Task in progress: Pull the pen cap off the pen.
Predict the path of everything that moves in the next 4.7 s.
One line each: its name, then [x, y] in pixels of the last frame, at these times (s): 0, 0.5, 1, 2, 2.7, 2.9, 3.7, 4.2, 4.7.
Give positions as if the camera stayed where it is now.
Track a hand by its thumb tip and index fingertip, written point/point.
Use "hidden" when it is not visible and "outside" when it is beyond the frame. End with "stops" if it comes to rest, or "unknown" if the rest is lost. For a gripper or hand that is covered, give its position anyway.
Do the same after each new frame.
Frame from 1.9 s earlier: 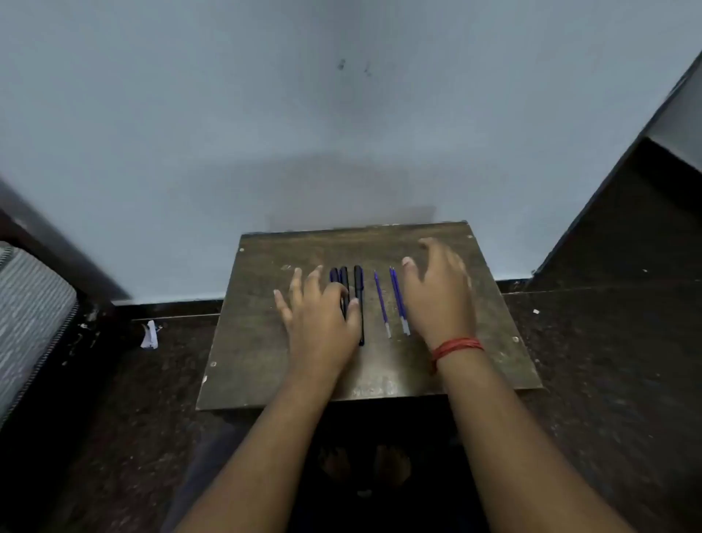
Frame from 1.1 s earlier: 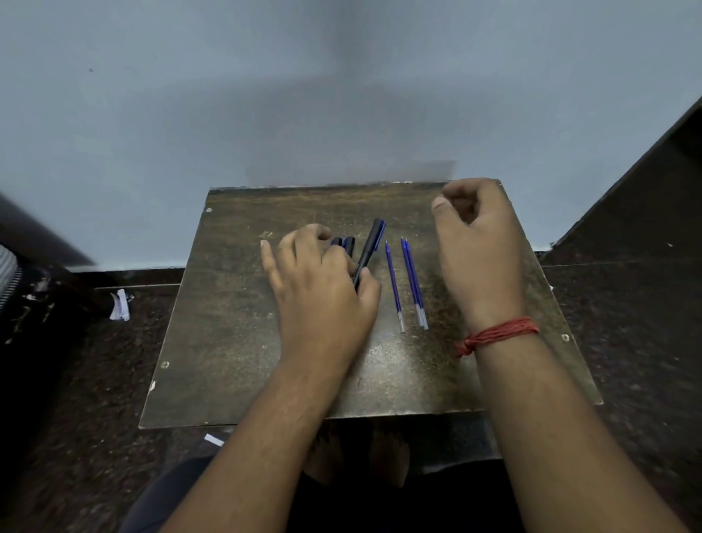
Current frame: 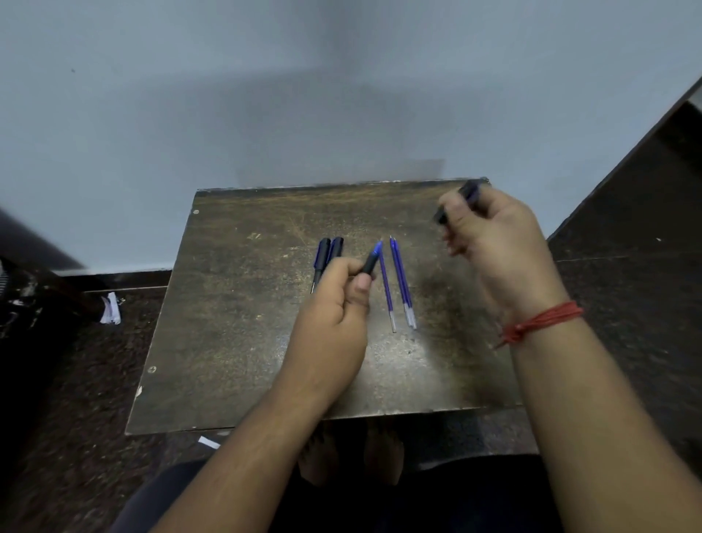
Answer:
black pen barrel: [362, 273] [312, 246] [353, 257] [374, 267] [363, 261] stops
black pen cap with blue clip: [456, 202] [360, 272] [374, 289] stops
black and blue pen tip section: [374, 255] [316, 221] [365, 235] [398, 233] [382, 233] [382, 228] [383, 230] [383, 231] [388, 232]
left hand: [368, 274]/[381, 286] [310, 238]/[329, 245] [358, 255]/[373, 255] [363, 256]/[386, 287] [358, 254]/[381, 279] [354, 253]/[380, 279] [356, 255]/[379, 280] stops
right hand: [448, 200]/[442, 206] [353, 273]/[369, 258] [380, 214]/[379, 237] [392, 224]/[390, 227] [384, 223]/[387, 221] [390, 233]/[379, 218] [388, 231]/[386, 209] [380, 227]/[379, 225] [385, 225]/[386, 215]

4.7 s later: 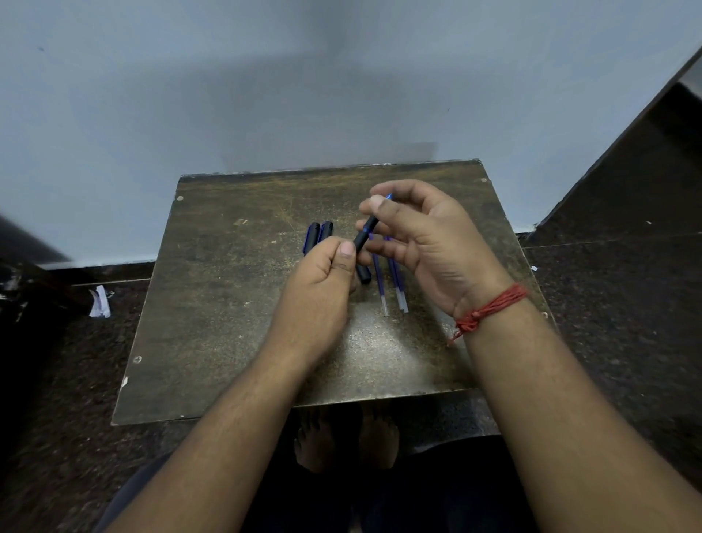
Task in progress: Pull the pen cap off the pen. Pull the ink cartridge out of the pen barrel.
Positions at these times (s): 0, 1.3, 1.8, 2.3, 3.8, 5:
black pen barrel: [356, 245] [359, 246] [343, 236] [346, 235] [353, 238] [346, 232]
black and blue pen tip section: [377, 214] [469, 152] [414, 237] [408, 240] [412, 258] [412, 258]
blue ink cartridge: hidden [384, 208] [360, 203] [364, 204] [445, 253] hidden
left hand: [348, 240]/[369, 264] [348, 243]/[371, 266] [331, 233]/[357, 252] [334, 234]/[359, 255] [344, 238]/[362, 260] [333, 232]/[354, 253]
right hand: [373, 206]/[375, 196] [473, 152]/[479, 145] [406, 238]/[415, 237] [398, 237]/[413, 238] [434, 230]/[444, 228] [403, 239]/[402, 243]

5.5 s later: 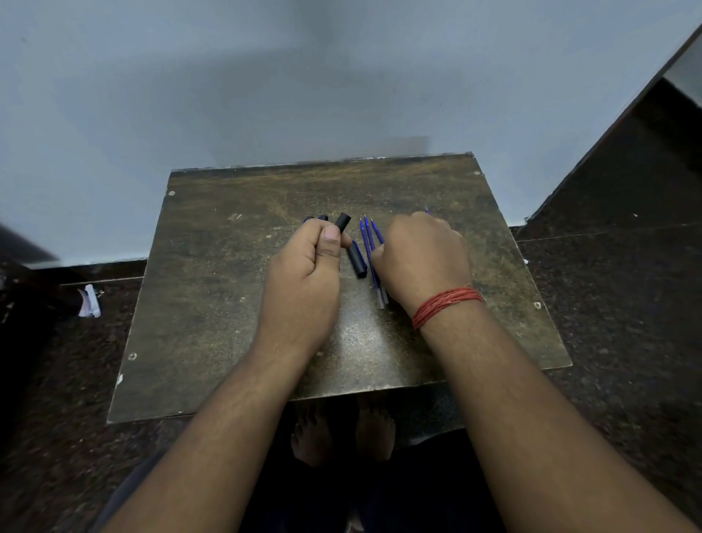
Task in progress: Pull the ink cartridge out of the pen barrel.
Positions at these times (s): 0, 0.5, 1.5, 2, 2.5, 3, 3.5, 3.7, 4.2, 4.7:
black and blue pen tip section: [410, 249] [410, 249] [410, 249] [410, 249] [410, 249] [410, 249] [399, 235] [397, 224] [414, 174] [376, 201]
blue ink cartridge: [383, 245] [379, 236] [403, 196] [400, 190] [372, 209] [363, 213] [356, 198] [355, 199] [369, 207] hidden
left hand: [327, 225]/[349, 246] [328, 224]/[353, 237] [336, 230]/[358, 232] [351, 239]/[362, 239] [351, 237]/[365, 235] [344, 235]/[361, 240] [335, 229]/[350, 235] [333, 229]/[349, 237] [346, 236]/[362, 242] [347, 238]/[362, 241]
right hand: [385, 240]/[394, 243] [375, 215]/[383, 232] [405, 186]/[410, 180] [403, 183]/[412, 181] [380, 183]/[374, 195] [367, 196]/[358, 208] [400, 232]/[405, 227] [403, 226]/[398, 219] [415, 170]/[412, 164] [377, 198]/[368, 195]

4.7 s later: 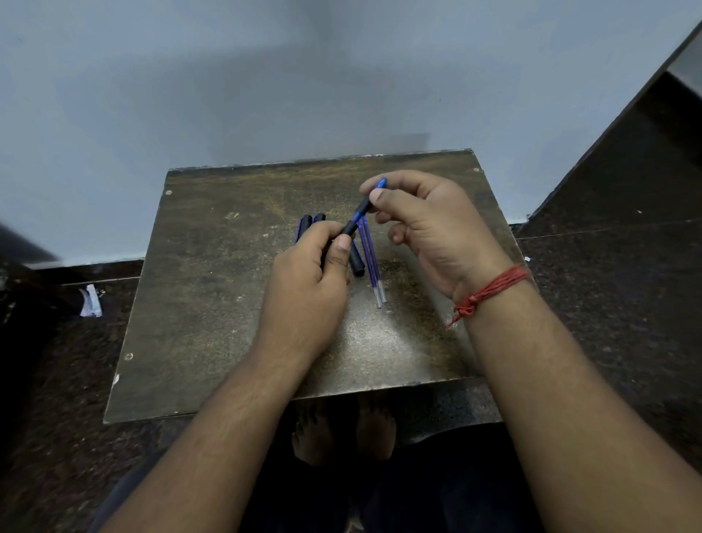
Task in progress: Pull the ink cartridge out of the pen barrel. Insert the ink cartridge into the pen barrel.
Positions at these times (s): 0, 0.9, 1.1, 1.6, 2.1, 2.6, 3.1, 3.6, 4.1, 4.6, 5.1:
black pen barrel: [346, 232] [345, 235] [344, 233] [338, 230] [339, 230] [342, 230] [340, 229] [345, 229] [333, 222] [302, 211] [336, 223]
black pen cap with blue clip: [356, 259] [356, 259] [356, 259] [356, 259] [356, 259] [356, 259] [356, 259] [356, 259] [356, 259] [338, 248] [414, 177]
black and blue pen tip section: [371, 199] [366, 211] [365, 209] [355, 207] [356, 207] [359, 209] [357, 204] [361, 208] [351, 198] [312, 186] [353, 200]
left hand: [343, 236]/[358, 240] [344, 237]/[360, 240] [342, 236]/[359, 240] [334, 234]/[351, 240] [338, 232]/[356, 239] [340, 233]/[356, 236] [337, 233]/[352, 236] [342, 231]/[355, 247] [331, 226]/[337, 235] [300, 215]/[310, 228] [333, 228]/[340, 237]
right hand: [374, 196]/[364, 192] [358, 194]/[370, 204] [361, 187]/[362, 196] [356, 188]/[350, 196] [357, 196]/[355, 196] [359, 189]/[362, 199] [362, 194]/[353, 190] [358, 196]/[353, 201] [350, 186]/[346, 197] [346, 250]/[345, 238] [422, 174]/[418, 163]

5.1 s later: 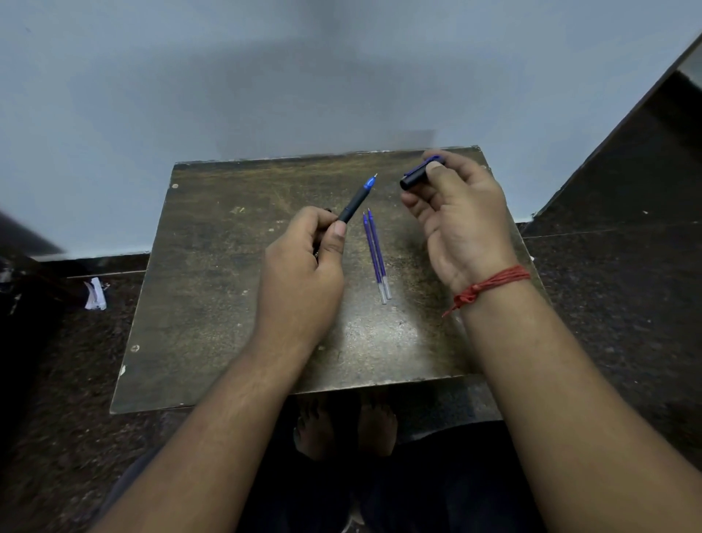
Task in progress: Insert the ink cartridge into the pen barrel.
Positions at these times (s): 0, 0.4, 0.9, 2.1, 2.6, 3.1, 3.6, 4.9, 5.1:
black pen barrel: [342, 219] [352, 225] [336, 228] [418, 228] hidden hidden hidden hidden hidden
black pen cap with blue clip: [421, 173] [406, 170] [358, 197] [411, 209] [407, 201] [408, 209] stops
black pen with blue tip: hidden hidden hidden [313, 267] [317, 256] [314, 258] [349, 247] [349, 218] [351, 219]
black pen cap with blue clip: [325, 215] [325, 215] [325, 215] [325, 215] [321, 227] [324, 226] [369, 211] [365, 190] [392, 171]
left hand: [339, 223]/[346, 232] [347, 230]/[352, 240] [334, 232]/[339, 239] [295, 222]/[296, 227] [326, 251]/[312, 251] [324, 253]/[306, 261] [356, 249]/[347, 248] [354, 212]/[374, 236] [350, 215]/[368, 240]
right hand: [429, 170]/[425, 159] [413, 167]/[408, 158] [368, 191]/[361, 184] [412, 213]/[427, 216] [406, 197]/[419, 207] [392, 200]/[402, 209] [369, 188]/[373, 208] [359, 196]/[354, 200] [386, 170]/[381, 170]

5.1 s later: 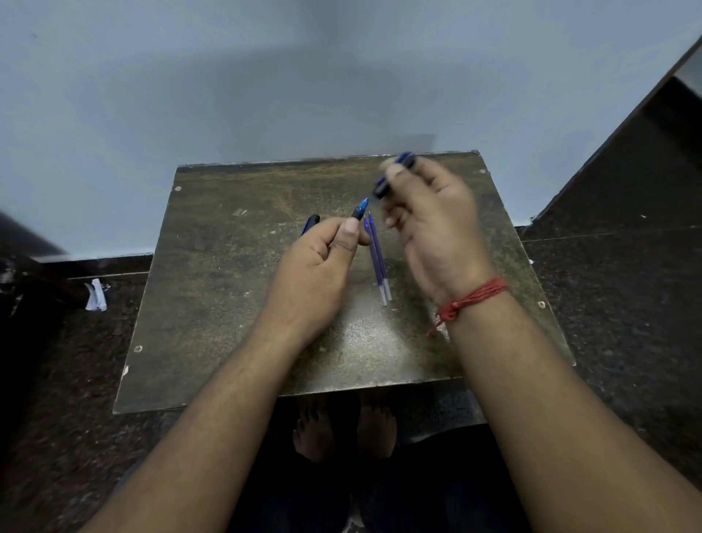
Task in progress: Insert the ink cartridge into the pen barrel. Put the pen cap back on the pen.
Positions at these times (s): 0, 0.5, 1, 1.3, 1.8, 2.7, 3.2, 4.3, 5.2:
black pen with blue tip: [353, 222] [298, 207] [295, 208] [316, 212] [358, 224] stops
black pen cap with blue clip: [394, 175] [368, 224] [352, 240] [357, 258] stops
left hand: [352, 218]/[369, 242] [293, 208]/[323, 214] [291, 208]/[320, 213] [313, 214]/[335, 218] [352, 232]/[365, 241] [341, 221]/[367, 245] [342, 224]/[365, 247] stops
right hand: [387, 174]/[382, 174] [358, 230]/[376, 208] [348, 237]/[361, 237] [388, 176]/[392, 195] [376, 193]/[377, 201] [369, 189]/[370, 189] [372, 190]/[379, 188] [382, 207]/[369, 188] [375, 201]/[371, 195]

